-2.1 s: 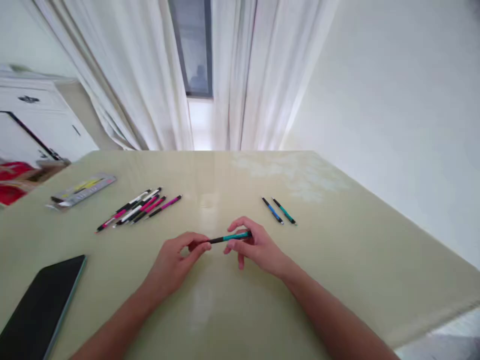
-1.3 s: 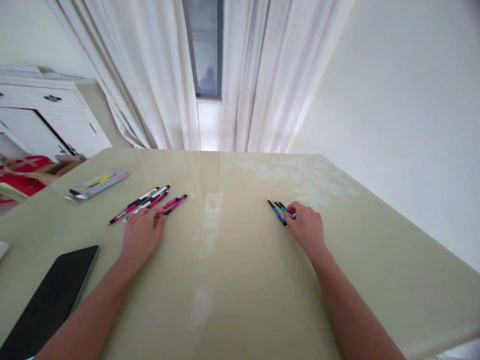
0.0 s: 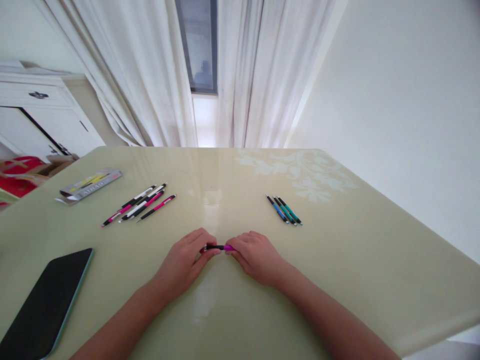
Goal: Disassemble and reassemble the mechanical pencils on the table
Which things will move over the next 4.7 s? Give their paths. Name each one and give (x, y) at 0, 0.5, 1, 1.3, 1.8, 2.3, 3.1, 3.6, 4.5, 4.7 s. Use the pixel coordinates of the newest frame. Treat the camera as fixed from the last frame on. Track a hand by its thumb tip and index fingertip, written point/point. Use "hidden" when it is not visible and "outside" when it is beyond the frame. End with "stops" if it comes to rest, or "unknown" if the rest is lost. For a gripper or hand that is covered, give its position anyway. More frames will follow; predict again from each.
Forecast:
purple mechanical pencil: (227, 247) (226, 249) (225, 246) (225, 247) (216, 255) (215, 287) (217, 286) (230, 272) (238, 265) (242, 265)
black pencil grip section: (215, 247) (218, 249) (214, 246) (213, 244) (206, 238) (200, 262) (204, 261) (200, 250) (191, 246) (192, 250)
left hand: (216, 247)/(213, 251) (216, 247)/(215, 251) (219, 248)/(221, 246) (221, 246)/(222, 248) (215, 235)/(211, 248) (212, 267)/(212, 266) (215, 274)/(217, 269) (199, 257)/(211, 255) (199, 253)/(203, 247) (201, 254)/(201, 254)
right hand: (228, 252)/(229, 254) (228, 251)/(229, 253) (228, 250)/(227, 251) (225, 248)/(226, 246) (216, 245)/(220, 242) (219, 269)/(219, 263) (221, 267)/(220, 262) (231, 258)/(227, 255) (235, 253)/(233, 247) (239, 253)/(239, 252)

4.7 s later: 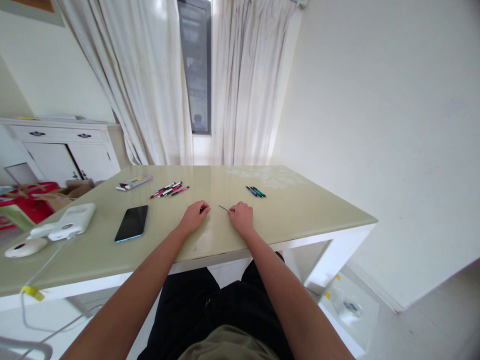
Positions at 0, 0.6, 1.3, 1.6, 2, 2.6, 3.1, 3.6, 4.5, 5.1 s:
black pencil grip section: (203, 210) (220, 211) (218, 209) (215, 210) (218, 207) (214, 207) (207, 206) (208, 208) (211, 209) (211, 211)
left hand: (208, 208)/(208, 210) (221, 212)/(225, 207) (146, 211)/(148, 210) (194, 206)/(195, 198) (219, 204)/(217, 201) (218, 204)/(217, 203) (205, 204)/(211, 204) (213, 209)/(214, 207) (218, 211)/(218, 205) (213, 210)/(215, 204)
right hand: (230, 210)/(230, 212) (221, 212)/(221, 212) (222, 213)/(223, 214) (220, 212)/(222, 213) (221, 211)/(222, 213) (224, 211)/(222, 212) (228, 210)/(228, 210) (225, 210)/(226, 210) (225, 210)/(225, 211) (243, 199)/(240, 203)

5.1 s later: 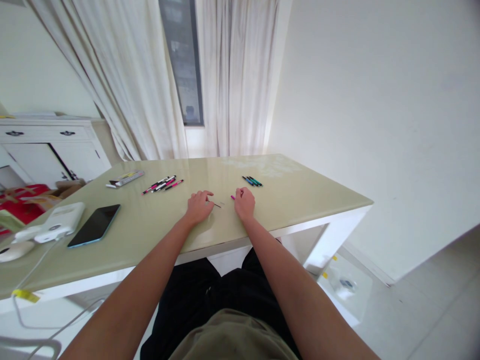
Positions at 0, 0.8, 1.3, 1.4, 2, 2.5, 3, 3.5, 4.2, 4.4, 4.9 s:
black pencil grip section: (208, 203) (207, 206) (203, 201) (202, 200) (205, 201) (197, 198) (193, 199) (194, 198) (199, 199) (197, 200) (201, 202)
left hand: (210, 202)/(212, 196) (205, 195)/(203, 201) (211, 201)/(209, 202) (211, 201)/(210, 200) (216, 202)/(216, 200) (206, 197)/(206, 198) (202, 196)/(204, 194) (203, 197)/(205, 195) (212, 199)/(210, 199) (210, 198)/(207, 198) (216, 203)/(215, 201)
right hand: (240, 189)/(237, 193) (221, 196)/(224, 197) (222, 201)/(224, 201) (222, 200)/(223, 201) (217, 199)/(214, 199) (215, 206)/(218, 205) (221, 198)/(220, 199) (221, 197)/(220, 198) (221, 198)/(218, 200) (222, 196)/(220, 199) (217, 199)/(216, 202)

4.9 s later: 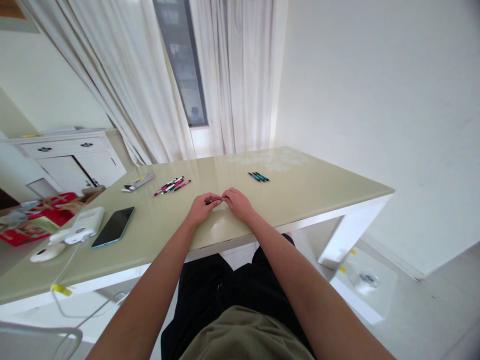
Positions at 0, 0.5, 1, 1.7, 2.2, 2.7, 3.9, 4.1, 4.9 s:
purple mechanical pencil: hidden (241, 193) (227, 195) (224, 199) stops
right hand: (224, 197)/(222, 200) (242, 193)/(242, 193) (227, 197)/(225, 196) (223, 199)/(221, 199) (223, 199)/(220, 198) (222, 198)/(221, 197) (224, 196)/(225, 202) (224, 195)/(225, 202) (221, 198)/(222, 202)

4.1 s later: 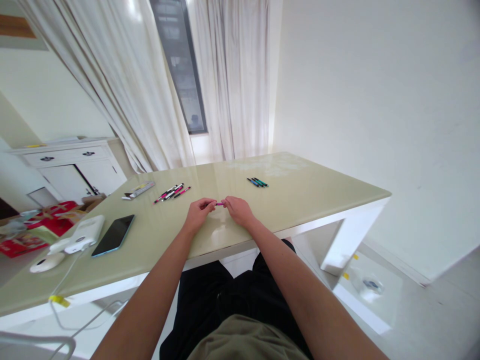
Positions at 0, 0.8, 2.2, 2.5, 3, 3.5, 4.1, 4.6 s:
black pencil grip section: (209, 204) (211, 207) (216, 201) (215, 201) (215, 200) (214, 201) (219, 207) (222, 203)
right hand: (223, 201)/(225, 208) (220, 204)/(221, 208) (223, 200)/(224, 203) (222, 201)/(223, 204) (221, 202)/(222, 203) (220, 203)/(220, 204) (222, 205)/(224, 202) (225, 196)/(225, 197)

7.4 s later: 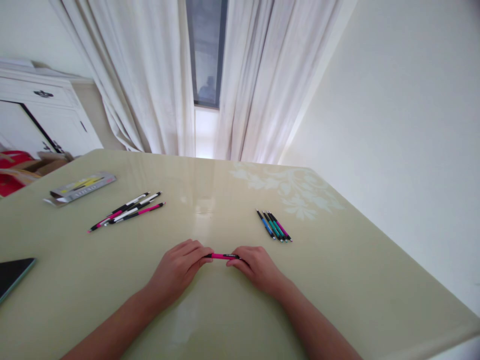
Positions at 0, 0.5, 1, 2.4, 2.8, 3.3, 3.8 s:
pink mechanical pencil: (217, 256) (222, 251) (220, 254) (213, 246) (212, 247) (211, 252) (212, 247)
left hand: (210, 258)/(214, 254) (212, 255)/(214, 254) (205, 248)/(205, 255) (202, 244)/(204, 248) (204, 247)/(203, 255) (203, 249)/(201, 261) (202, 248)/(208, 247)
right hand: (227, 262)/(234, 267) (232, 257)/(234, 261) (231, 258)/(232, 262) (226, 242)/(220, 246) (226, 243)/(221, 248) stops

